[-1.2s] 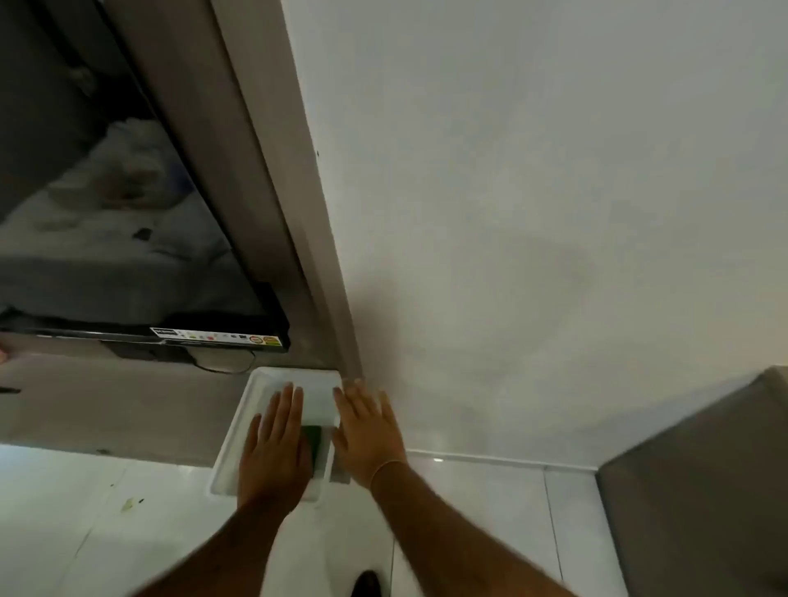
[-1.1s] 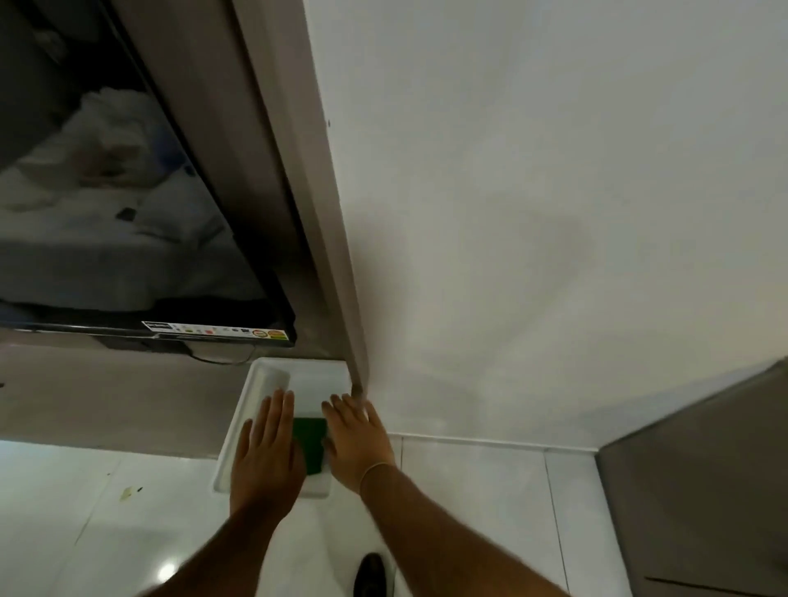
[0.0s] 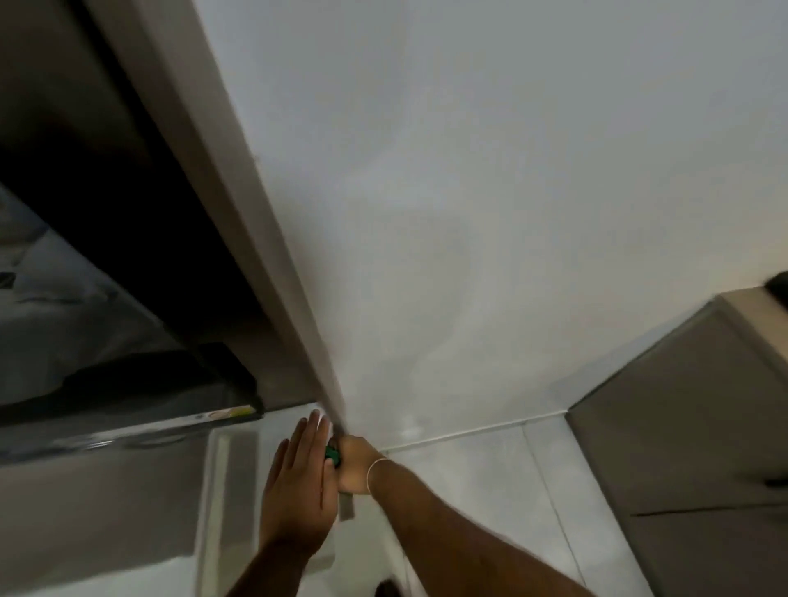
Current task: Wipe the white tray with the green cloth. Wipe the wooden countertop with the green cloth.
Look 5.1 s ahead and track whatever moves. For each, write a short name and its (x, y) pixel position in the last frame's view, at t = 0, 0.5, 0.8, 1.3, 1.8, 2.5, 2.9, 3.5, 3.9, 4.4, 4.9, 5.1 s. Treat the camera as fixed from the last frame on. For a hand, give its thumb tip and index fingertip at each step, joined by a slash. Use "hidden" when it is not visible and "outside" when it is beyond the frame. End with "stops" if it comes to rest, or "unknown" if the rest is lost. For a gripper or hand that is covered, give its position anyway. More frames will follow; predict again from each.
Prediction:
green cloth: (332, 454) (724, 513) outside outside outside outside outside outside outside outside outside outside
left hand: (326, 460)/(323, 420) (715, 493)/(703, 455) outside outside outside outside outside outside outside outside outside outside
right hand: (332, 472)/(332, 461) (705, 521)/(692, 507) outside outside outside outside outside outside outside outside outside outside

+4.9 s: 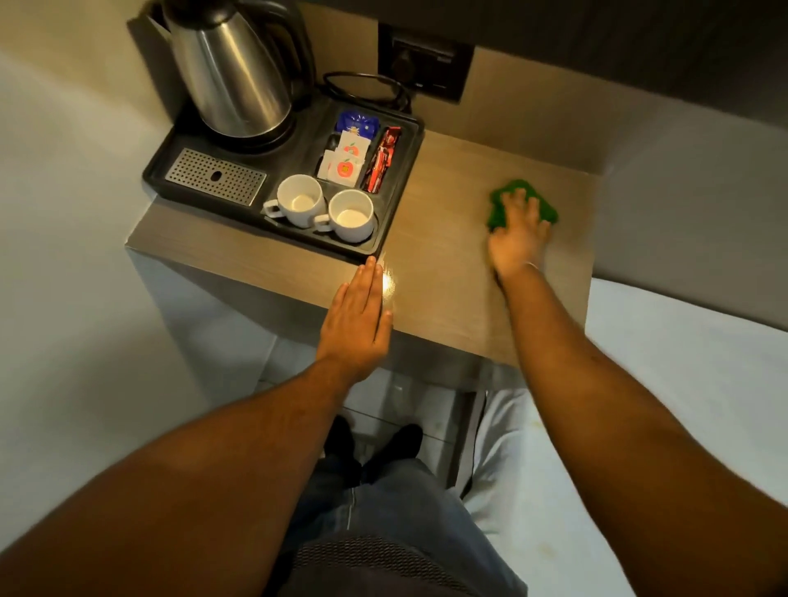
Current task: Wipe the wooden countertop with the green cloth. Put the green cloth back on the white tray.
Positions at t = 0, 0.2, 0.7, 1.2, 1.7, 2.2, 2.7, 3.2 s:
green cloth: (521, 206) (415, 280) (571, 199) (439, 300) (411, 235) (77, 405) outside outside
left hand: (386, 312)/(376, 267) (388, 310)/(380, 255) (407, 321)/(407, 269) (396, 277)/(389, 221) (355, 265)/(346, 208) (70, 474)/outside outside outside
right hand: (502, 236)/(505, 196) (417, 319)/(393, 275) (554, 221)/(560, 188) (440, 339)/(426, 291) (421, 259)/(412, 220) (118, 409)/(66, 382) outside outside

